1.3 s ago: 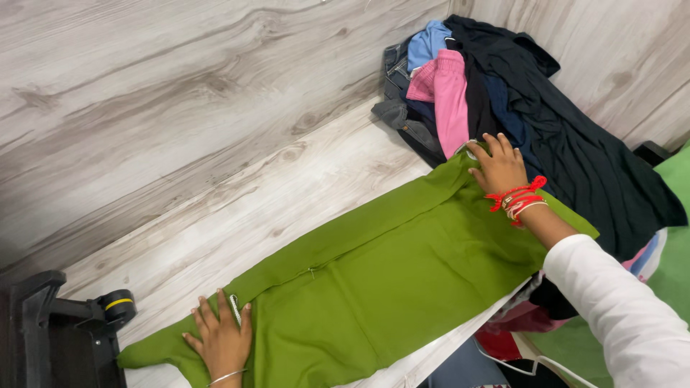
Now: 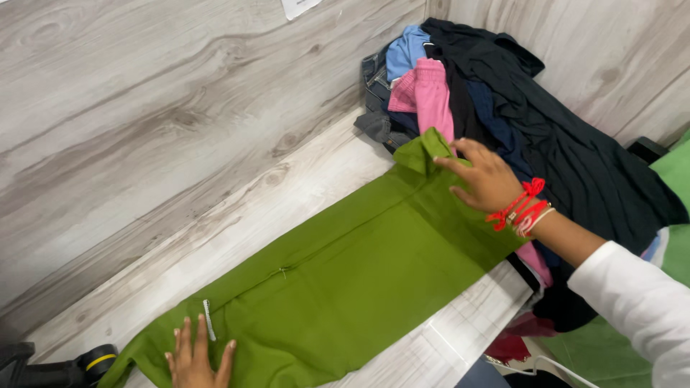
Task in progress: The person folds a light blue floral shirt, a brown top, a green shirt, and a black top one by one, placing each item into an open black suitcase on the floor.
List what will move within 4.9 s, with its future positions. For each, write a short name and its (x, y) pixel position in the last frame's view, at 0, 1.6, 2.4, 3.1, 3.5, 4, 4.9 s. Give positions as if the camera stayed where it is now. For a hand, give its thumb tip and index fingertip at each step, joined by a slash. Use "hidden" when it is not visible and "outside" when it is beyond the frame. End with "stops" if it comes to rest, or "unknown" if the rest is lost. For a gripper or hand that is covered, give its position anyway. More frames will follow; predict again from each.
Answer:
green shirt with white trim: (329, 275) (322, 299) (342, 284) (326, 290) (334, 281) (342, 280) (349, 271)
left hand: (232, 346)/(201, 320) outside outside outside outside outside (252, 364)/(212, 346)
right hand: (455, 193)/(438, 160) (497, 183)/(493, 177) (385, 323)/(374, 315) (244, 376)/(227, 351) (285, 300)/(271, 281) (329, 319)/(317, 304) (393, 291)/(380, 261)

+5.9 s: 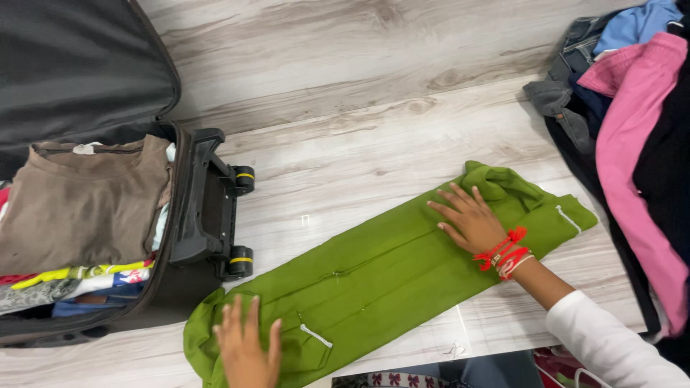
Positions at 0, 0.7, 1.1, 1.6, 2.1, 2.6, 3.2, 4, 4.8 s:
green shirt with white trim: (388, 280) (393, 275) (387, 273) (356, 294) (353, 294) (351, 293) (358, 292) (425, 251) (387, 268)
left hand: (277, 324)/(254, 300) (311, 293)/(289, 270) (311, 291)/(289, 269) (312, 290)/(288, 268) (313, 289)/(289, 267) (314, 289)/(290, 266) (319, 285)/(293, 264) (395, 247)/(371, 222) (386, 264)/(371, 235)
right hand: (440, 226)/(430, 202) (537, 174)/(532, 158) (518, 178)/(533, 158) (423, 220)/(432, 180) (411, 264)/(389, 244) (394, 249)/(382, 243) (400, 258)/(388, 230) (547, 207)/(564, 190) (389, 271)/(381, 242)

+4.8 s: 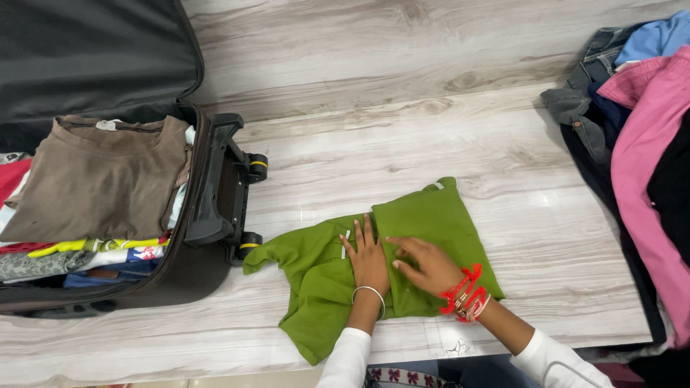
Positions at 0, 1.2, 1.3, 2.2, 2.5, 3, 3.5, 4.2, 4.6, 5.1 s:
green shirt with white trim: (394, 264) (430, 251) (433, 252) (427, 253) (429, 254) (433, 255) (434, 260) (424, 285) (422, 282) (442, 283)
left hand: (392, 260)/(378, 230) (434, 259)/(421, 235) (434, 258)/(422, 235) (431, 254)/(422, 236) (433, 253)/(423, 233) (556, 294)/(532, 254) (546, 307)/(543, 297) (366, 317)/(358, 296) (364, 321)/(357, 294) (369, 261)/(357, 241)
right hand: (396, 266)/(389, 237) (491, 190)/(486, 186) (505, 183)/(498, 185) (474, 190)/(472, 183) (514, 198)/(510, 184) (543, 224)/(540, 215) (514, 230)/(517, 195) (386, 268)/(383, 235) (388, 352)/(367, 293) (456, 344)/(411, 317)

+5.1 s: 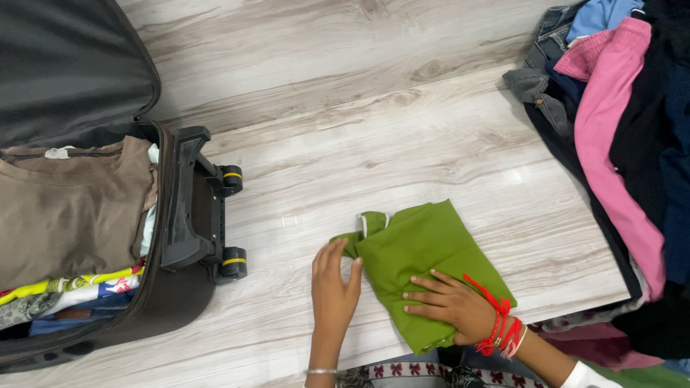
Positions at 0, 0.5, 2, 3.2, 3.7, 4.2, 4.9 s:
green shirt with white trim: (431, 272) (443, 270) (459, 254) (438, 262) (437, 264) (437, 263) (443, 258)
left hand: (358, 260)/(344, 240) (396, 226)/(390, 224) (395, 283)/(419, 267) (385, 227)/(368, 213) (388, 238)/(374, 218) (389, 236)/(353, 210) (424, 245)/(393, 215)
right hand: (451, 330)/(405, 309) (454, 327)/(410, 305) (495, 310)/(466, 278) (488, 239)/(493, 214) (489, 219)/(488, 205) (498, 234)/(502, 209) (484, 185)/(476, 188)

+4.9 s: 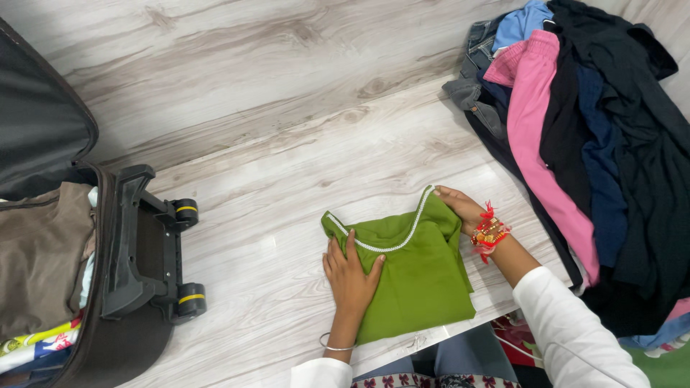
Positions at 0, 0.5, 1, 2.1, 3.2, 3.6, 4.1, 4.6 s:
green shirt with white trim: (404, 267) (406, 266) (409, 263) (403, 268) (161, 278) outside outside outside
left hand: (382, 257)/(349, 231) (423, 217)/(405, 206) (411, 202)/(414, 195) (338, 237)/(311, 226) (36, 320)/outside outside outside outside
right hand: (435, 192)/(429, 195) (439, 188)/(428, 192) (441, 190)/(437, 184) (469, 228)/(474, 211) (259, 226)/(235, 166) (93, 233)/(66, 202) (101, 304)/(86, 290) (91, 309)/(80, 297)

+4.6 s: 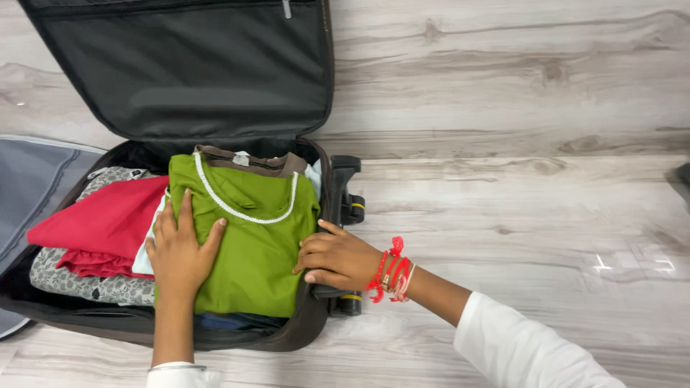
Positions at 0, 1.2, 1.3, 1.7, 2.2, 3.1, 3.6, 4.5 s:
green shirt with white trim: (243, 237) hidden hidden hidden hidden (263, 257) stops
black top: outside outside outside outside outside outside outside (612, 305)
left hand: (224, 225)/(185, 193) (651, 356)/(640, 331) (662, 349)/(646, 315) (666, 324)/(643, 289) (661, 320)/(643, 283) outside (460, 290)/(465, 271) (412, 272)/(403, 258)
right hand: (307, 284)/(296, 268) (662, 373)/(648, 346) outside/(681, 344) outside outside outside outside (614, 287)/(620, 267)

